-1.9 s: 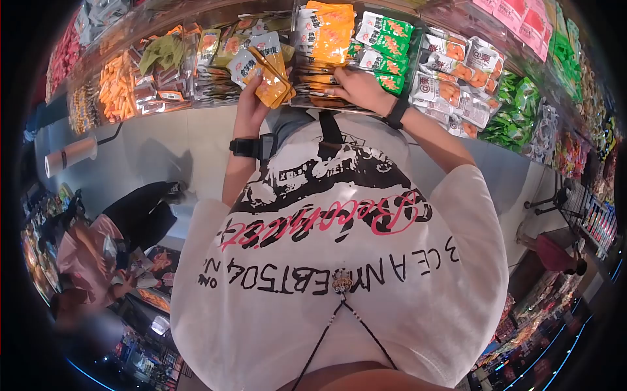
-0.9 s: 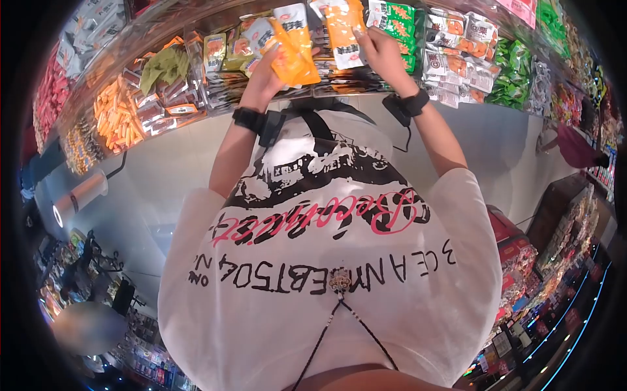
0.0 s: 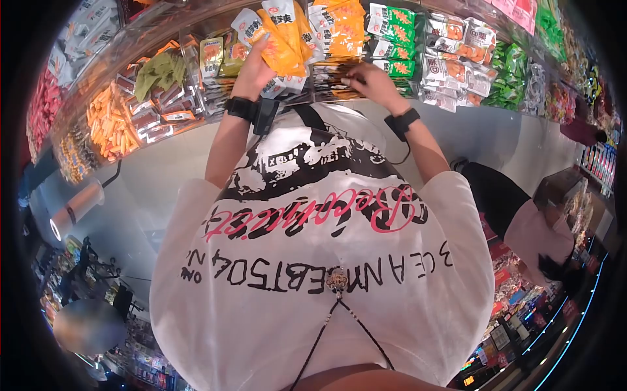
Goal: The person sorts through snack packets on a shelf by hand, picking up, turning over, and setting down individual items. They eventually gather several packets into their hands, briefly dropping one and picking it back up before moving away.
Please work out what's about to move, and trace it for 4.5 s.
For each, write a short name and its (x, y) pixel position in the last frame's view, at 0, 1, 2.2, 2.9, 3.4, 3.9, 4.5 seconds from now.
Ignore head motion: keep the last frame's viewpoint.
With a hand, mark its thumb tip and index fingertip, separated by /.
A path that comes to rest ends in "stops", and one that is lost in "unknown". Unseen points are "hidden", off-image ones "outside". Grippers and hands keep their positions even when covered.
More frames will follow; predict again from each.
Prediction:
bunch of yellow-and-white snack packets: (277, 39) (256, 61) (263, 71) (297, 44) (302, 66) (267, 70) (242, 89)
yellow-and-white snack packet: hidden hidden hidden hidden (328, 60) (368, 34) (359, 63)
left hand: (267, 36)/(279, 30) (238, 63)/(247, 55) (247, 68)/(261, 62) (293, 35)/(300, 33) (298, 62)/(306, 57) (259, 69)/(265, 64) (229, 94)/(237, 85)
right hand: (347, 81)/(352, 74) (353, 97)/(351, 87) (342, 94)/(347, 91) (340, 97)/(343, 89) (338, 48)/(328, 50) (377, 28)/(376, 26) (371, 46)/(359, 58)

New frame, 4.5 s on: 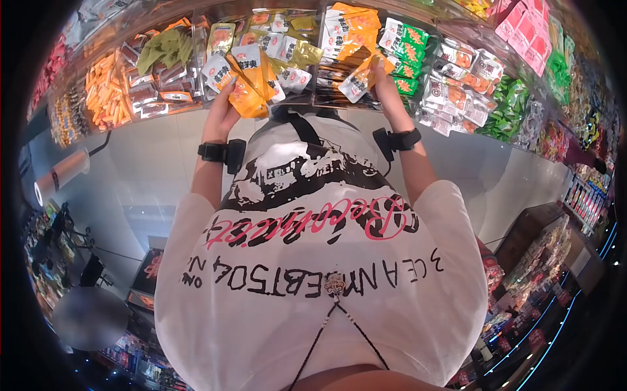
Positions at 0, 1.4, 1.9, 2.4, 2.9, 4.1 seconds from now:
bunch of yellow-and-white snack packets: (245, 80) (294, 68) (247, 79) (259, 75) (256, 78) (312, 149)
yellow-and-white snack packet: (364, 75) (356, 60) (369, 77) (379, 69) (367, 78) (370, 145)
left hand: (232, 83)/(241, 75) (286, 62)/(298, 59) (236, 77)/(245, 72) (246, 73)/(254, 68) (242, 77)/(251, 73) (311, 149)/(312, 143)
right hand: (380, 61)/(366, 70) (374, 53)/(365, 54) (367, 72)/(363, 72) (389, 56)/(362, 55) (373, 77)/(377, 61) (355, 160)/(354, 165)

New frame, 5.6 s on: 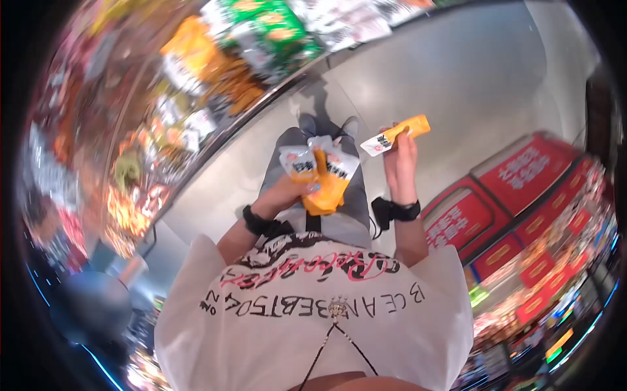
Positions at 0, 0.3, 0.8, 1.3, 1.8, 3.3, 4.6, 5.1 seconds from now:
bunch of yellow-and-white snack packets: (321, 176) (234, 159) (168, 160) (158, 173) (162, 133) (170, 118) (171, 128) (170, 142)
yellow-and-white snack packet: (396, 135) (276, 118) hidden hidden hidden hidden hidden hidden
yellow-and-white snack packet: hidden hidden hidden hidden hidden hidden (172, 84) (201, 78)
left hand: (315, 185)/(325, 165) (231, 174)/(236, 148) (169, 179)/(170, 154) (154, 179)/(158, 168) (157, 137)/(166, 124) (165, 121)/(176, 102) (156, 123)/(167, 113) (157, 140)/(165, 131)
right hand: (403, 130)/(395, 121) (244, 124)/(248, 105) (193, 134)/(185, 128) (234, 97)/(238, 91) (156, 122)/(160, 115) (152, 103)/(155, 93) (173, 90)/(174, 76) (226, 106)/(213, 102)

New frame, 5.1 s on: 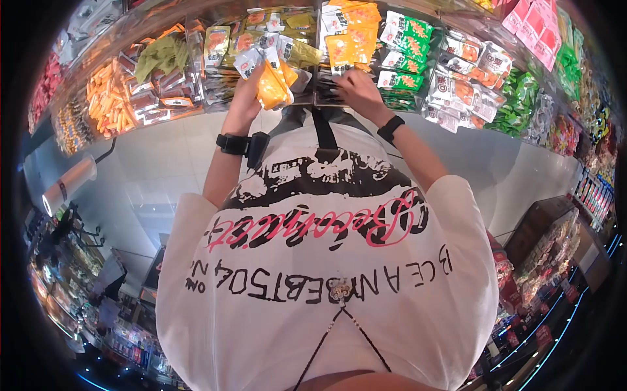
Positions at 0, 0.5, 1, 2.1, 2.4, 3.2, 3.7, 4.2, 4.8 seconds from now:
bunch of yellow-and-white snack packets: (268, 76) (272, 79) (273, 81) (306, 72) (279, 75) (314, 72) (283, 69) (290, 74) (284, 50)
yellow-and-white snack packet: (341, 54) (341, 53) (341, 81) hidden hidden hidden hidden hidden hidden
left hand: (260, 64)/(267, 60) (265, 65)/(273, 63) (265, 68)/(274, 66) (306, 60)/(315, 62) (271, 61)/(281, 62) (313, 58)/(322, 59) (274, 52)/(280, 51) (279, 58)/(288, 57) (273, 41)/(285, 32)
right hand: (341, 92)/(335, 81) (342, 67)/(360, 67) (346, 78)/(339, 89) (339, 69)/(339, 68) (351, 76)/(352, 72) (330, 71)/(334, 63) (352, 75)/(357, 72) (345, 77)/(353, 75) (364, 62)/(365, 56)

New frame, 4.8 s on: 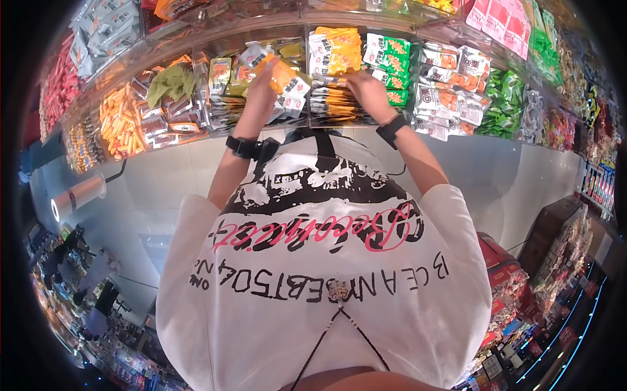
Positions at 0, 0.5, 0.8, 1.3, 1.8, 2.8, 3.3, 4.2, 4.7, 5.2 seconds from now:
bunch of yellow-and-white snack packets: (278, 76) (290, 80) (300, 68) (264, 86) (267, 88) (283, 87) (295, 94) (300, 78) (338, 70) hidden
yellow-and-white snack packet: hidden hidden (326, 82) (344, 81) (328, 94) hidden hidden hidden hidden hidden
left hand: (268, 68)/(278, 60) (285, 86)/(266, 58) (316, 78)/(281, 42) (273, 86)/(243, 72) (272, 87)/(243, 71) (286, 87)/(284, 84) (301, 94)/(293, 78) (294, 73)/(298, 70) (325, 70)/(323, 67) (329, 74)/(326, 70)
right hand: (349, 81)/(349, 76) (335, 88)/(337, 83) (325, 78)/(327, 71) (358, 85)/(357, 78) (334, 91)/(341, 90) (333, 106)/(341, 103) (330, 83)/(331, 84) (313, 87)/(317, 90) (357, 77)/(361, 72) (364, 80)/(365, 79)

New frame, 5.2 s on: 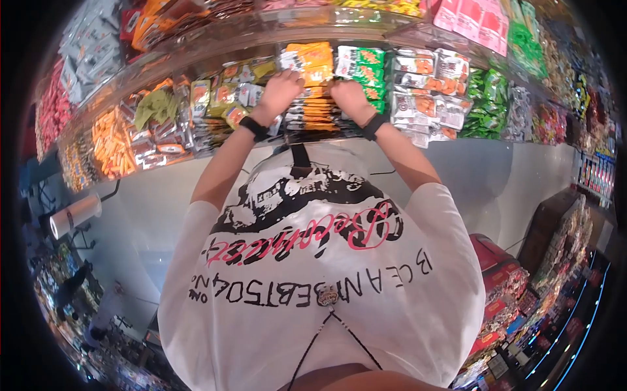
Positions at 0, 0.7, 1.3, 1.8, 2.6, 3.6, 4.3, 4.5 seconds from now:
olive-green snack packet: hidden (199, 97) (199, 97) (199, 97) (199, 97) (198, 93) (206, 101) (205, 112)
left hand: (300, 91)/(297, 87) (331, 83)/(330, 56) (265, 104)/(255, 83) (217, 147)/(206, 138) (167, 147)/(167, 137) (202, 127)/(186, 110) (209, 143)/(201, 126) (201, 141)/(196, 129)
right hand: (337, 94)/(337, 92) (346, 79)/(357, 59) (313, 88)/(322, 64) (296, 109)/(298, 96) (214, 130)/(212, 124) (186, 94)/(181, 75) (195, 97)/(193, 83) (206, 110)/(206, 106)

